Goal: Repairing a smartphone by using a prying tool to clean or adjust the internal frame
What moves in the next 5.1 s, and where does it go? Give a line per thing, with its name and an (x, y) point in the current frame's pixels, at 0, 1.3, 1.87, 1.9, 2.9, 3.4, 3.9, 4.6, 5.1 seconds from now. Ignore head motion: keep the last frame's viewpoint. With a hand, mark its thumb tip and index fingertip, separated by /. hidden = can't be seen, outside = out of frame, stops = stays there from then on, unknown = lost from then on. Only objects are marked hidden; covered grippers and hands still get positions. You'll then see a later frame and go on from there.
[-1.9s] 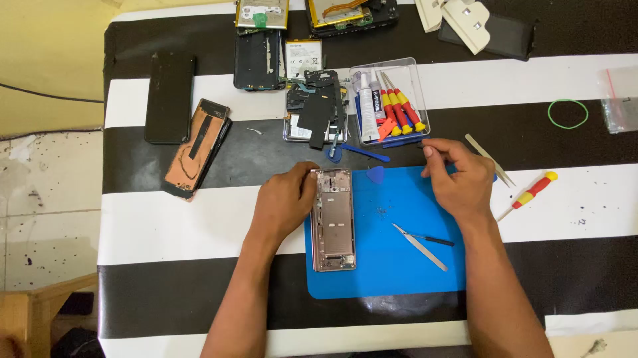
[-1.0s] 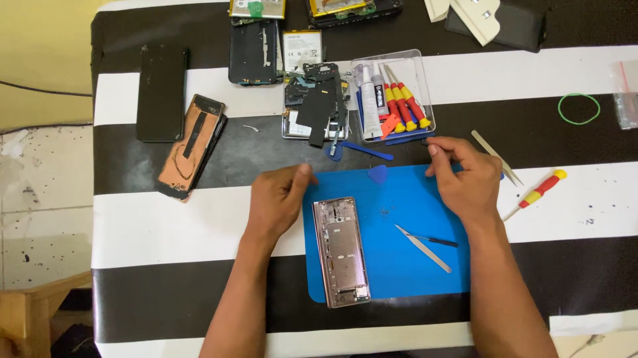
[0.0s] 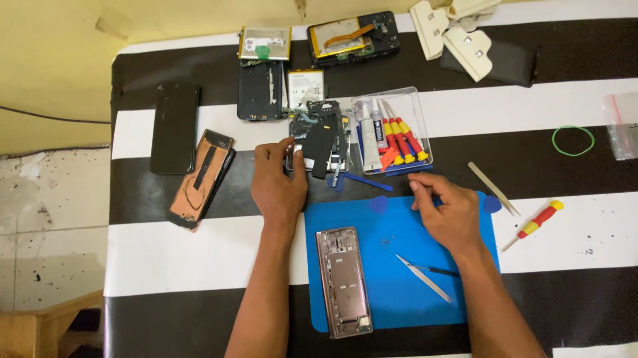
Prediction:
small white phone battery: (310, 159) (310, 159) (310, 159) (310, 159) (312, 157) (314, 163) (314, 168) (316, 173) (316, 179)
left hand: (297, 152)/(293, 141) (322, 162)/(304, 141) (307, 160)/(298, 141) (307, 159)/(298, 141) (317, 169)/(296, 144) (315, 175)/(297, 152) (319, 180)/(297, 157) (310, 177)/(298, 172) (311, 183)/(299, 164)

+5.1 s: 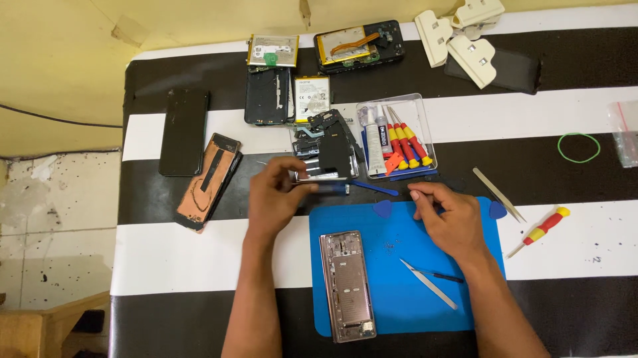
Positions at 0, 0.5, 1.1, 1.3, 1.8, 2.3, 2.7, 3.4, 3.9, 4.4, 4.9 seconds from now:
small white phone battery: (321, 183) (309, 236) (309, 224) stops
left hand: (316, 187)/(304, 168) (322, 216)/(321, 211) (322, 176)/(313, 169) (319, 176)/(319, 167) (316, 176)/(318, 165) (314, 179)/(312, 168) (315, 181)/(313, 161) (323, 186)/(310, 176) (323, 188)/(309, 169) stops

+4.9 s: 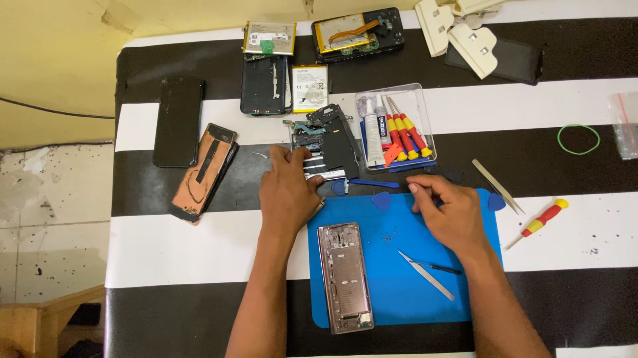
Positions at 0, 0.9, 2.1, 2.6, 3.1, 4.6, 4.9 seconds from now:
rose-gold smartphone frame: (345, 277) (345, 277) (349, 279) (355, 233) (334, 218) (340, 227) (341, 229)
thin black-handled prying tool: (440, 267) (440, 267) (440, 267) (440, 267) (440, 267) (390, 182) (380, 183)
left hand: (320, 179)/(307, 159) (332, 174)/(323, 154) (336, 286)/(335, 250) (344, 253)/(339, 207) (300, 183)/(338, 158) (315, 178)/(358, 163) (320, 182)/(359, 163)
right hand: (414, 184)/(407, 180) (413, 184)/(407, 180) (416, 188)/(412, 181) (390, 234)/(375, 210) (442, 255)/(434, 257) (387, 173)/(386, 178) (377, 175)/(380, 180)

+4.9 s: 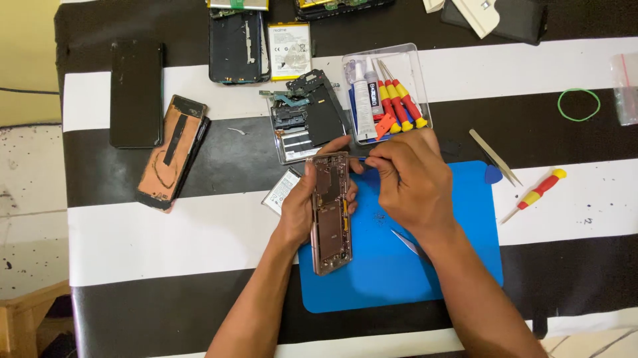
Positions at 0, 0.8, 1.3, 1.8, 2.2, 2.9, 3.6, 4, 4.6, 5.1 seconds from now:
rose-gold smartphone frame: (331, 213) (334, 215) (334, 217) (337, 219) (340, 223) (335, 225) (334, 224) (332, 221) (330, 224) (331, 226)
thin black-handled prying tool: (374, 160) (357, 165) (356, 168) (359, 174) (365, 187) (366, 229) (369, 249) (380, 247) (388, 185) (359, 211)
left hand: (306, 162)/(349, 138) (341, 179)/(352, 143) (343, 178)/(359, 159) (347, 176)/(360, 158) (344, 180)/(356, 160) (340, 187)/(356, 161) (339, 186)/(355, 160) (331, 183)/(349, 155) (322, 185)/(342, 154) (332, 188)/(339, 156)
right hand: (371, 152)/(374, 157) (349, 144)/(350, 157) (349, 152)/(353, 162) (348, 158)/(351, 169) (356, 173)/(359, 183) (357, 218)/(356, 230) (360, 244)/(358, 253) (370, 242)/(367, 251) (371, 178)/(373, 186) (353, 197)/(352, 211)

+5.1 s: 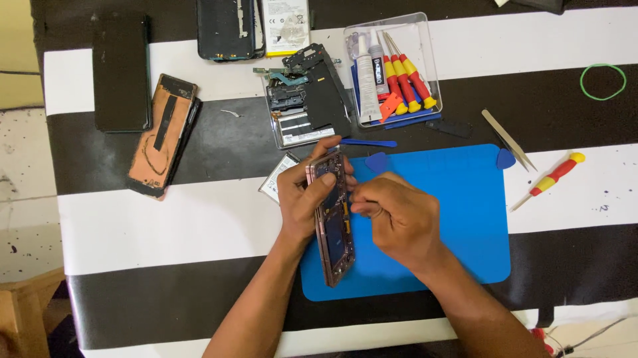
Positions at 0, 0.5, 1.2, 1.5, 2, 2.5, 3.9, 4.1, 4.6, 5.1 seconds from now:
rose-gold smartphone frame: (331, 218) (331, 219) (331, 219) (330, 218) (338, 299) (349, 232) (359, 210) (363, 207) (340, 202) (351, 228)
thin black-handled prying tool: (361, 204) (368, 248) (382, 248) (417, 230) (425, 226) (416, 304) hidden (378, 308) (405, 205) (432, 193)
left hand: (332, 177)/(340, 141) (332, 177)/(340, 144) (334, 178)/(342, 134) (287, 170)/(348, 143) (232, 222)/(347, 161) (276, 159)/(334, 138) (399, 240)/(390, 175) (397, 230)/(385, 167) (285, 141)/(335, 114) (310, 185)/(346, 156)
right hand: (354, 187)/(353, 201) (369, 239)/(363, 250) (376, 245)/(373, 247) (415, 225)/(415, 215) (425, 222)/(425, 217) (381, 307)/(384, 292) (367, 263)/(355, 253) (369, 264)/(356, 233) (402, 216)/(390, 191) (434, 199)/(430, 186)

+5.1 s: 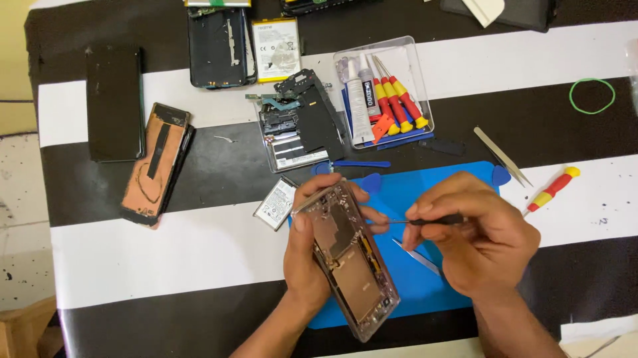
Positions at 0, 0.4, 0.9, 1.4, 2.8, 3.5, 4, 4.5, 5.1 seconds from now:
rose-gold smartphone frame: (346, 259) (352, 266) (353, 272) (352, 268) (326, 247) (315, 243) (321, 257) (340, 252) (343, 228)
thin black-handled prying tool: (427, 221) (424, 213) (429, 217) (418, 233) (384, 232) hidden hidden hidden (431, 214)
left hand: (303, 216)/(339, 183) (307, 208)/(351, 187) (311, 208)/(364, 190) (325, 216)/(366, 193) (283, 206)/(315, 170) (254, 203)/(302, 164) (255, 206)/(314, 169) (279, 193)/(339, 156) (307, 191)/(332, 146)
right hand: (429, 227)/(424, 213) (427, 215)/(426, 202) (431, 220)/(432, 208) (404, 227)/(417, 226) (366, 228)/(344, 195) (370, 249)/(345, 243) (364, 255)/(372, 281) (367, 249)/(374, 273) (416, 236)/(392, 204)

